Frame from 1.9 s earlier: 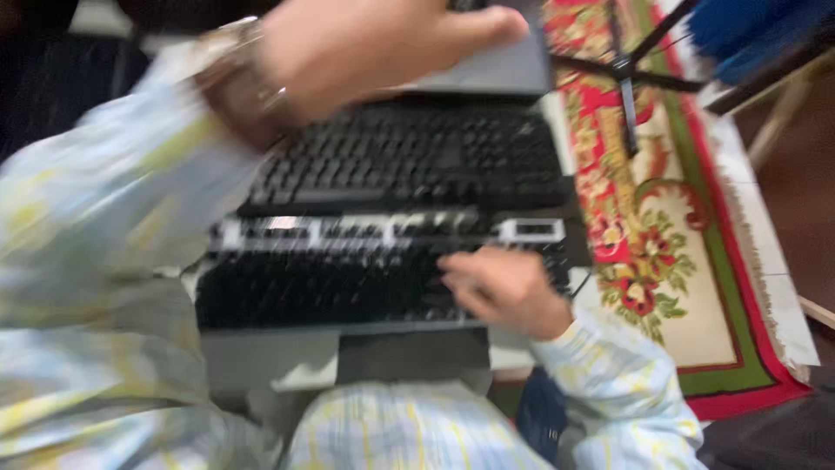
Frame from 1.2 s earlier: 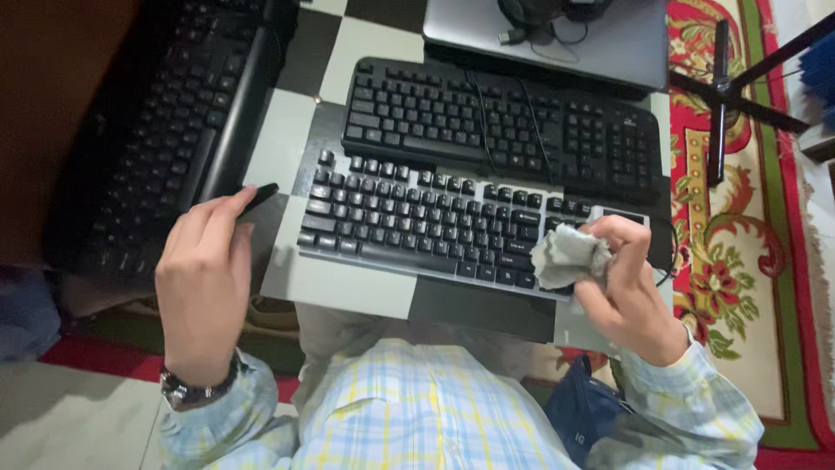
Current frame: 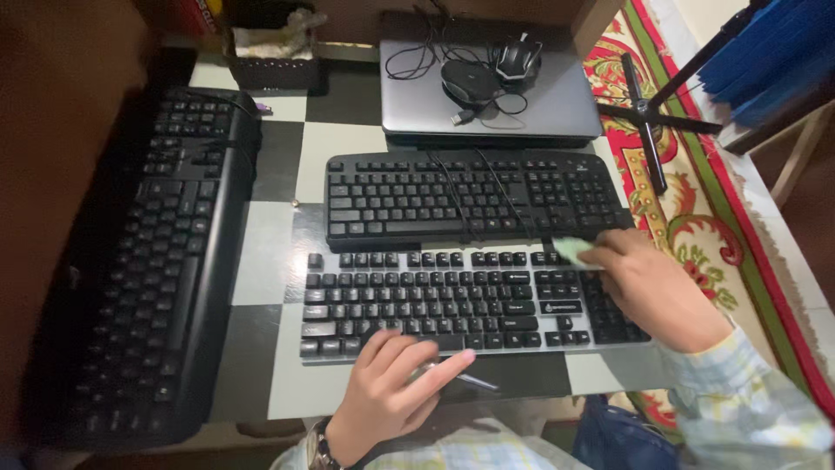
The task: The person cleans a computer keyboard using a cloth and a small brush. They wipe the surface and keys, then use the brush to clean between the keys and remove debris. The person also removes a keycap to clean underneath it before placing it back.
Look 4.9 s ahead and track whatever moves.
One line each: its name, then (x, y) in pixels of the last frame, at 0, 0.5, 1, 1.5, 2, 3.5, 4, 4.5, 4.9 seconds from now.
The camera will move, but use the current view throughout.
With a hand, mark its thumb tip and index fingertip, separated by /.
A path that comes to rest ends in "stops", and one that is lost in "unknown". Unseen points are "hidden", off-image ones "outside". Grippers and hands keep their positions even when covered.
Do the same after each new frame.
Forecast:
light green cloth: (577, 252) (601, 261) (442, 256) (500, 229) (331, 255) (594, 241) (574, 247) (336, 253) (462, 258)
small black brush: (450, 373) (445, 353) (456, 350) (450, 337) (448, 346) (458, 330) (455, 332) (436, 344) (439, 351)
left hand: (433, 380)/(463, 353) (450, 361)/(471, 345) (447, 366)/(469, 344) (443, 344)/(464, 328) (443, 348)/(461, 334) (432, 334)/(450, 321) (440, 344)/(455, 326) (433, 356)/(445, 335) (435, 359)/(447, 341)
right hand: (599, 279)/(574, 256) (626, 284)/(605, 265) (480, 287)/(457, 269) (545, 262)/(518, 236) (367, 271)/(336, 261) (623, 256)/(598, 245) (525, 275)/(502, 258) (355, 293)/(319, 275) (469, 276)/(446, 259)

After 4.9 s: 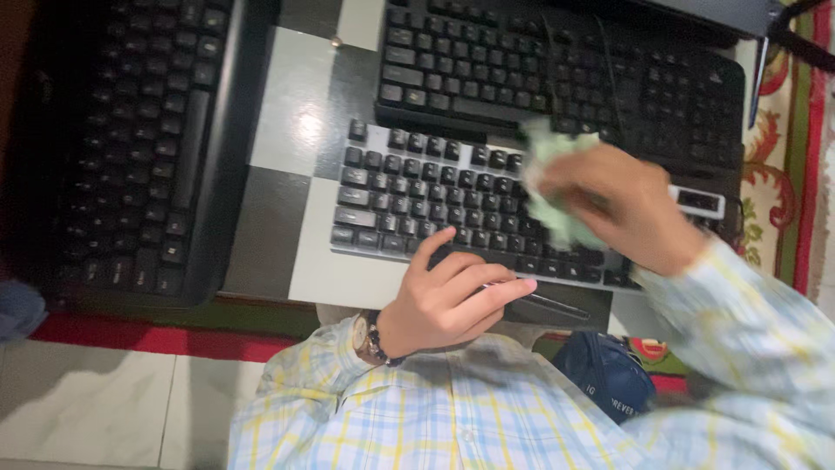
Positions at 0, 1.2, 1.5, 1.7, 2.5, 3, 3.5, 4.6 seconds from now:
light green cloth: (558, 183) (496, 226) (674, 258) (587, 333) (357, 307) (371, 288) (475, 313) (565, 318)
small black brush: (522, 296) (523, 309) (505, 335) (584, 387) (407, 150) (424, 145) (501, 180) (721, 219)
left hand: (499, 296)/(528, 284) (486, 302)/(516, 293) (503, 337)/(529, 320) (550, 374)/(566, 354) (372, 298)/(310, 292) (383, 279)/(343, 282) (471, 308)/(459, 297) (507, 299)/(526, 283)
right hand: (558, 206)/(539, 181) (504, 251)/(462, 226) (659, 274)/(664, 255) (572, 346)/(590, 336) (388, 164)/(399, 148) (411, 158)/(421, 146) (502, 181)/(499, 164) (731, 213)/(727, 208)

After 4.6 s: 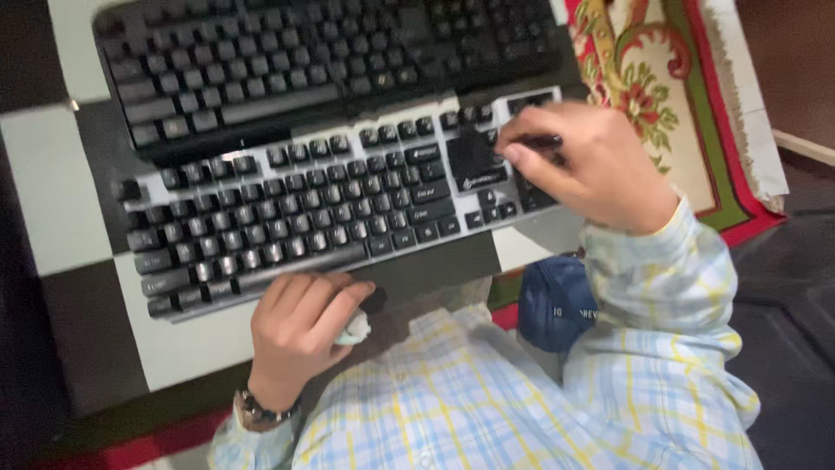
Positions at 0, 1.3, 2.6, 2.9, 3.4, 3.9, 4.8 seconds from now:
light green cloth: (352, 329) (317, 333) hidden (111, 316) (53, 340) (46, 359) (46, 359)
small black brush: (519, 148) (111, 234) (436, 185) (522, 161) (546, 149) (603, 128) (612, 92)
left hand: (356, 305)/(362, 284) (356, 318)/(336, 303) (293, 318)/(293, 303) (113, 330)/(98, 313) (48, 328)/(41, 342) (367, 303)/(378, 284) (433, 285)/(444, 265)
right hand: (521, 138)/(523, 132) (119, 247)/(138, 223) (438, 197)/(438, 187) (536, 161)/(529, 155) (527, 154)/(528, 155) (581, 132)/(567, 134) (625, 102)/(607, 105)

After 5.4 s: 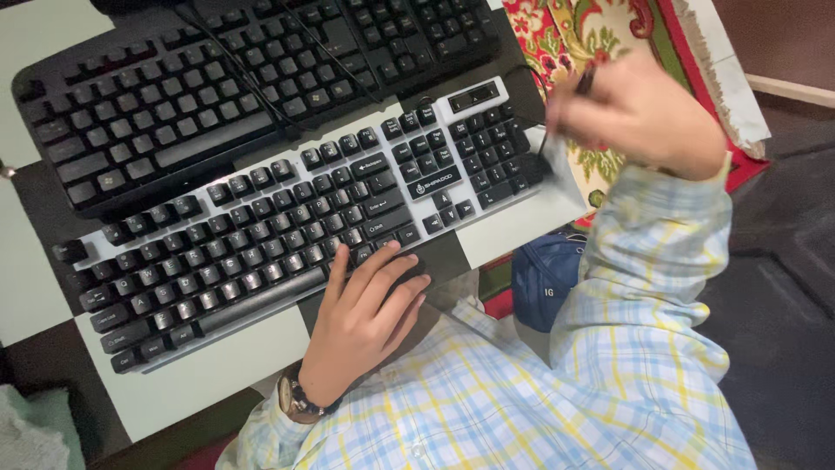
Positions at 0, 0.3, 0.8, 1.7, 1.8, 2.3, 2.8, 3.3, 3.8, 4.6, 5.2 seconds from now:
small black brush: (561, 120) (467, 88) (491, 205) (394, 91) (396, 122) (390, 156) (386, 241) (336, 115) (362, 216) (347, 190) (369, 296)
left hand: (415, 298)/(422, 280) (416, 295)/(422, 279) (418, 300)/(421, 283) (367, 292)/(379, 256) (363, 292)/(372, 255) (361, 294)/(368, 253) (362, 293)/(367, 255) (348, 306)/(348, 269) (340, 308)/(341, 275) (327, 288)/(302, 256) (320, 287)/(290, 253)
right hand: (564, 99)/(558, 115) (488, 88)/(474, 101) (461, 174)/(464, 176) (407, 103)/(402, 103) (391, 126)/(392, 126) (375, 166)/(382, 161) (377, 237)/(382, 234) (341, 134)/(348, 131) (340, 212)/(353, 202) (334, 216)/(334, 197) (355, 299)/(352, 281)

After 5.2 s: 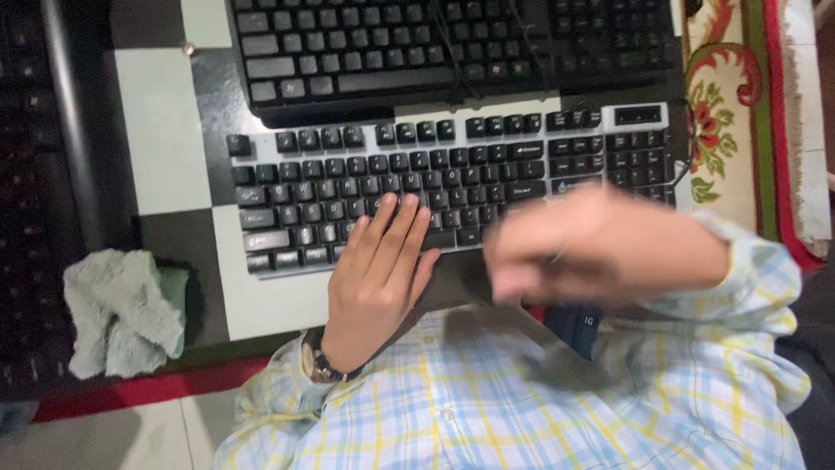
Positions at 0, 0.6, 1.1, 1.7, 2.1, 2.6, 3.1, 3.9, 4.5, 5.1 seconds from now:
small black brush: (515, 272) (492, 227) (423, 119) (391, 89) (399, 272) (339, 112) (302, 78) (221, 129) (217, 264) (370, 121)
left hand: (432, 249)/(421, 209) (418, 255)/(415, 235) (411, 258)/(410, 240) (357, 259)/(349, 235) (353, 259)/(341, 236) (344, 268)/(327, 247) (316, 290)/(307, 245) (281, 324)/(293, 301) (282, 327)/(296, 309) (277, 307)/(292, 304)
right hand: (502, 270)/(498, 253) (469, 267)/(472, 249) (408, 139)/(421, 136) (374, 101)/(380, 99) (396, 289)/(397, 276) (313, 133)/(327, 132) (293, 75)/(301, 82) (186, 165)/(209, 154) (192, 268)/(229, 245) (353, 146)/(388, 136)

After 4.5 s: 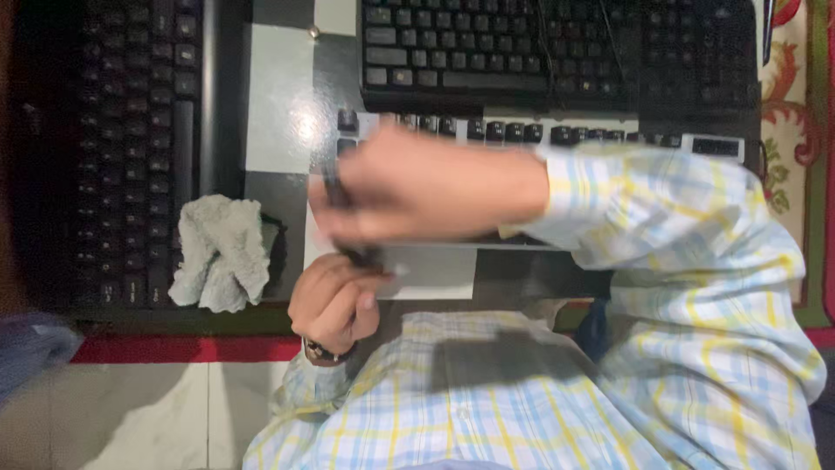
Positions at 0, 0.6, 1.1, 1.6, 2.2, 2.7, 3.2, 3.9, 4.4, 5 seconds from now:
small black brush: (342, 209) (476, 112) (705, 123) (647, 166) (370, 148) (402, 144) (598, 166) (719, 166) (620, 175) (436, 175)
left hand: (372, 280)/(380, 271) (368, 264)/(375, 267) (456, 263)/(466, 244) (464, 258)/(479, 223) (477, 270)/(481, 254) (475, 274)/(476, 255) (470, 268)/(471, 251) (461, 266)/(463, 251) (472, 271)/(466, 253) (467, 263)/(469, 236)
right hand: (327, 206)/(350, 197) (461, 130)/(486, 128) (699, 132)/(714, 135) (639, 189)/(652, 178) (366, 181)/(374, 162) (387, 164)/(398, 151) (588, 180)/(586, 166) (705, 171)/(708, 164) (601, 178)/(615, 164) (437, 192)/(444, 181)

